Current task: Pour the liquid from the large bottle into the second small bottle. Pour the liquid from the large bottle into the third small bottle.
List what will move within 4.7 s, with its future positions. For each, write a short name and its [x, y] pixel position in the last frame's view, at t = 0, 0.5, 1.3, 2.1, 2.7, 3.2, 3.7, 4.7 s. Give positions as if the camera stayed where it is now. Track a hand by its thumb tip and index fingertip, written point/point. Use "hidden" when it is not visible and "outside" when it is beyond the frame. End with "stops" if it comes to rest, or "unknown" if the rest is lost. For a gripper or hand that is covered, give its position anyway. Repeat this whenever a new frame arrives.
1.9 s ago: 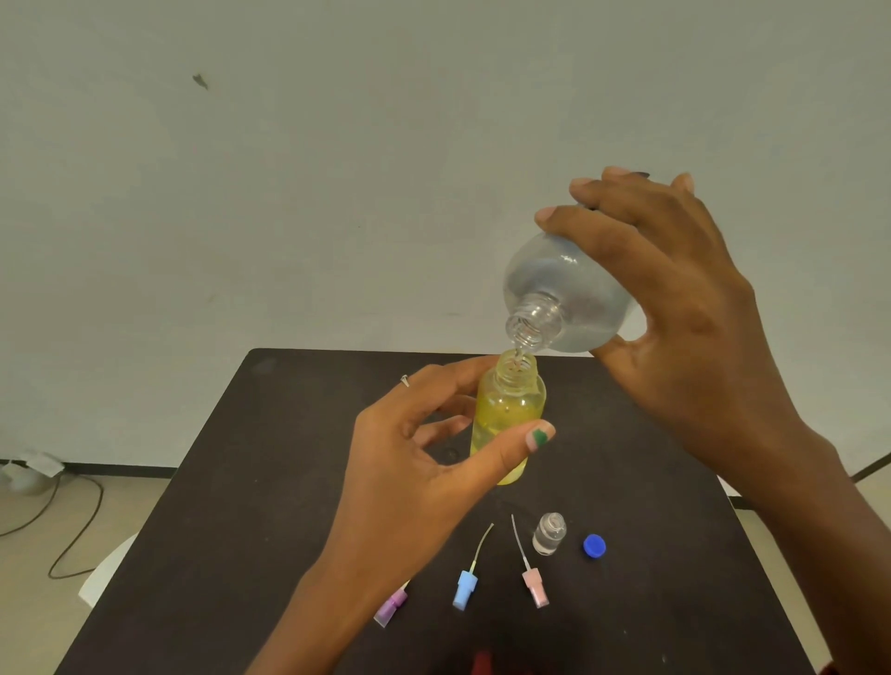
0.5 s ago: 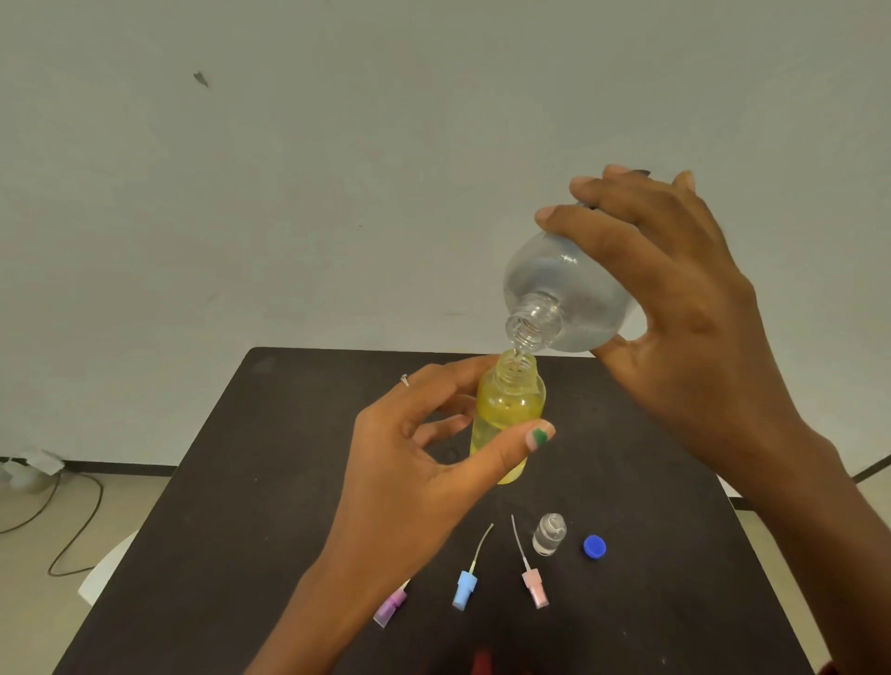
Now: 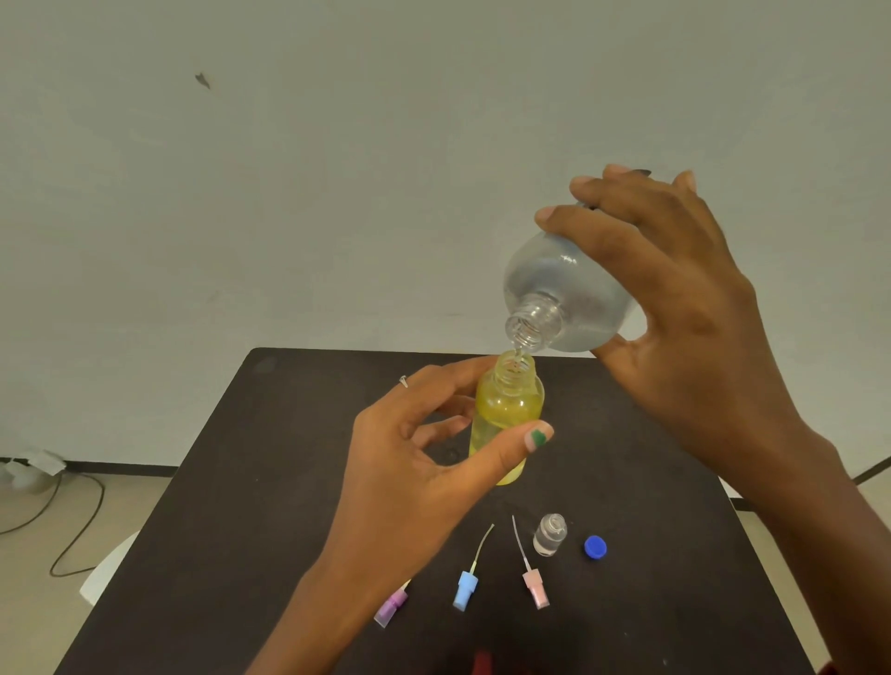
large clear plastic bottle: [574, 283] [573, 282] [576, 281] [576, 281] [574, 282] [568, 304] [596, 380] [624, 421]
small yellow bottle: [507, 416] [504, 418] [506, 416] [504, 418] [502, 420] [505, 422] [511, 496] [500, 565]
left hand: [540, 430]/[525, 361] [541, 433]/[523, 361] [541, 431]/[524, 358] [539, 434]/[522, 363] [538, 436]/[520, 360] [540, 439]/[524, 364] [532, 496]/[518, 448] [510, 581]/[495, 531]
right hand: [582, 303]/[548, 225] [585, 304]/[547, 226] [588, 304]/[551, 223] [588, 306]/[551, 225] [595, 304]/[549, 225] [548, 337]/[544, 244] [546, 421]/[587, 318] [572, 460]/[614, 361]

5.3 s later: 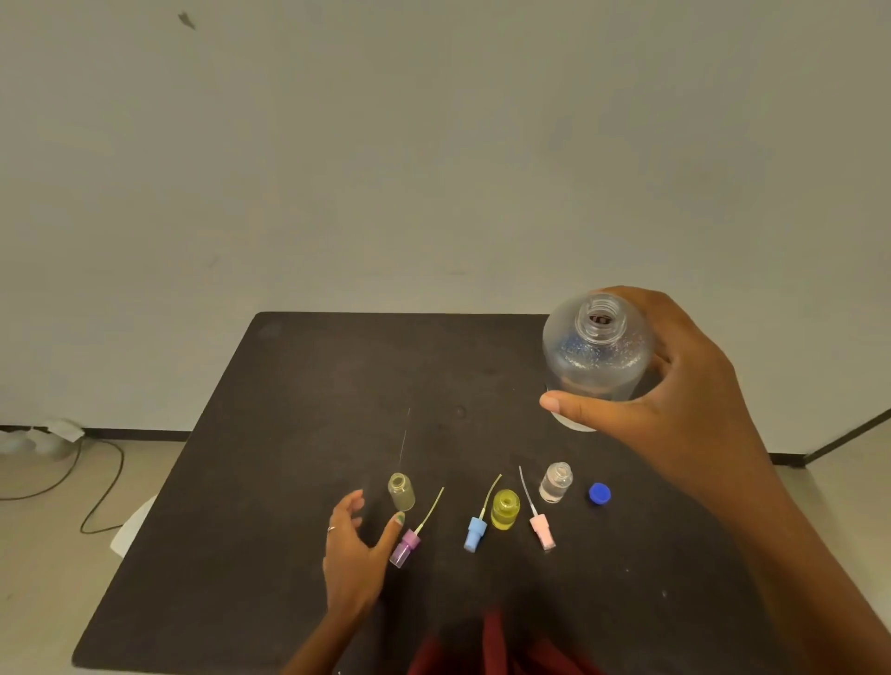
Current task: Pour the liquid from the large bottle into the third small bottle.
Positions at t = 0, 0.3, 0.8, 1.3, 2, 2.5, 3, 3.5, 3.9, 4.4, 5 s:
large clear plastic bottle: [596, 358] [597, 361] [564, 354] [539, 297] [539, 281] [541, 274] [541, 267] [542, 263] [542, 260] stops
small pale yellow bottle: [401, 491] [400, 491] [415, 425] [460, 395] [466, 381] [467, 374] [470, 367] stops
left hand: [399, 519]/[362, 493] [422, 500]/[395, 470] [439, 430]/[428, 403] [506, 411]/[489, 361] [509, 397]/[494, 345] [512, 393]/[499, 343] [513, 386]/[500, 341] stops
right hand: [546, 402]/[581, 302] [548, 405]/[585, 300] [516, 410]/[546, 306] [507, 349]/[524, 242] [525, 318]/[518, 223] [544, 306]/[518, 216] [546, 301]/[518, 215] [544, 289]/[521, 209] [547, 289]/[518, 206] [553, 289]/[520, 204] [556, 280]/[520, 201]

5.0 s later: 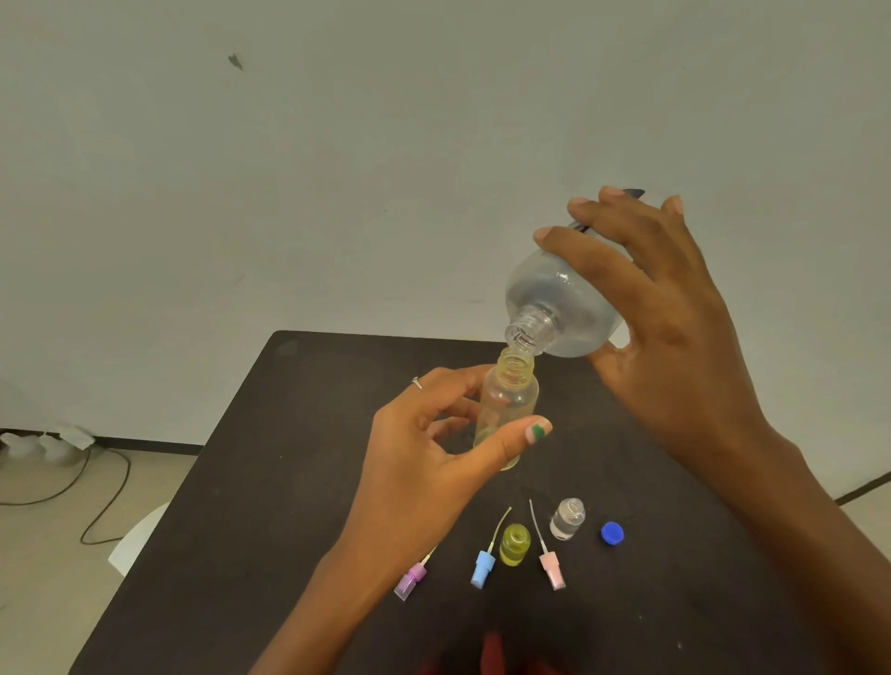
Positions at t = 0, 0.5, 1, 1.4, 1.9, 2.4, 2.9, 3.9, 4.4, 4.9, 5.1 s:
right hand: [578, 319]/[547, 244] [579, 313]/[547, 239] [582, 310]/[550, 238] [582, 310]/[549, 241] [583, 311]/[547, 242] [582, 313]/[545, 241] [588, 308]/[549, 239] [590, 304]/[549, 236] stops

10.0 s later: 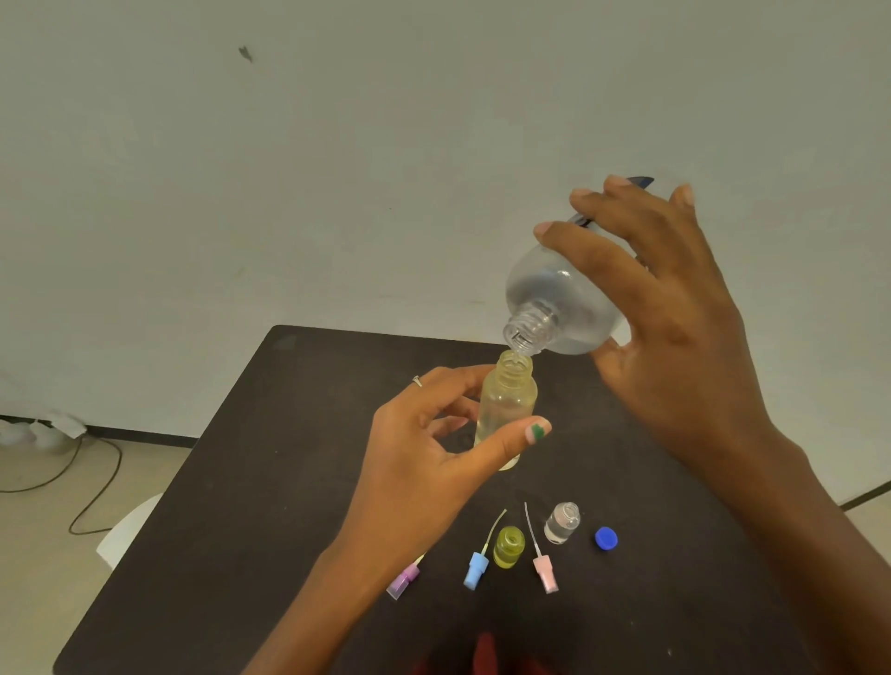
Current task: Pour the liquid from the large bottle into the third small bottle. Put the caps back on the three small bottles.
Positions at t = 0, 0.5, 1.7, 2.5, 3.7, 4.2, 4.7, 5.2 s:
large clear plastic bottle: [568, 290] [559, 306] [537, 377] [567, 373] [634, 430] [636, 441] [637, 468] [637, 468]
small pale yellow bottle: [505, 406] [507, 406] [417, 481] [419, 497] stops
left hand: [546, 426]/[524, 374] [538, 425]/[523, 376] [432, 492]/[419, 470] [432, 520]/[393, 470] [429, 537]/[386, 492] [439, 527]/[377, 488] [430, 518]/[372, 484] [471, 550]/[457, 511]
right hand: [591, 302]/[550, 237] [529, 347]/[550, 250] [500, 420]/[533, 346] [523, 422]/[556, 355] [574, 476]/[613, 437] [585, 501]/[625, 447] [638, 550]/[643, 523] [549, 536]/[572, 503]

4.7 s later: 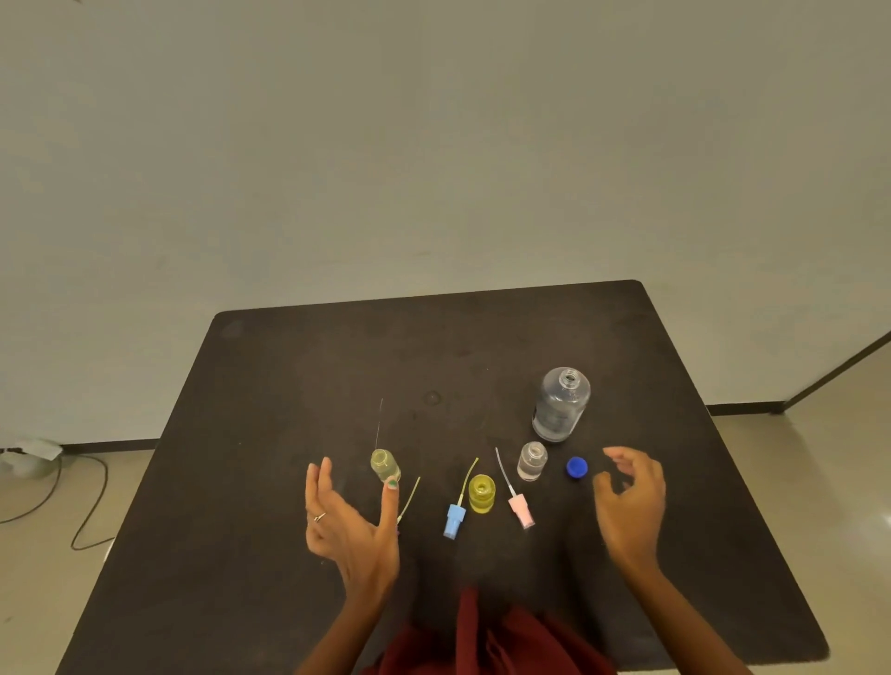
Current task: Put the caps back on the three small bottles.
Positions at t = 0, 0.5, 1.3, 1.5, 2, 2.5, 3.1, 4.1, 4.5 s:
small clear bottle: [532, 461] [530, 461] [513, 437] [497, 433] [449, 427] [447, 431] [436, 420] [441, 421] [450, 421]
pink spray cap with tube: [521, 508] [521, 508] [521, 508] [521, 508] [521, 508] [523, 502] [564, 378] [474, 368] [468, 378]
left hand: [391, 484]/[329, 462] [435, 508]/[417, 473] [515, 473]/[498, 414] [494, 456]/[497, 411] [469, 443]/[453, 410] [466, 446]/[448, 413] [458, 433]/[437, 397] [467, 432]/[450, 392] [475, 433]/[457, 386]
right hand: [603, 475]/[606, 450] [519, 476]/[539, 441] [499, 445]/[514, 420] [484, 446]/[496, 419] [518, 463]/[528, 452] [513, 507]/[525, 497] [556, 380]/[545, 350] [476, 369]/[445, 350] [470, 395]/[439, 371]

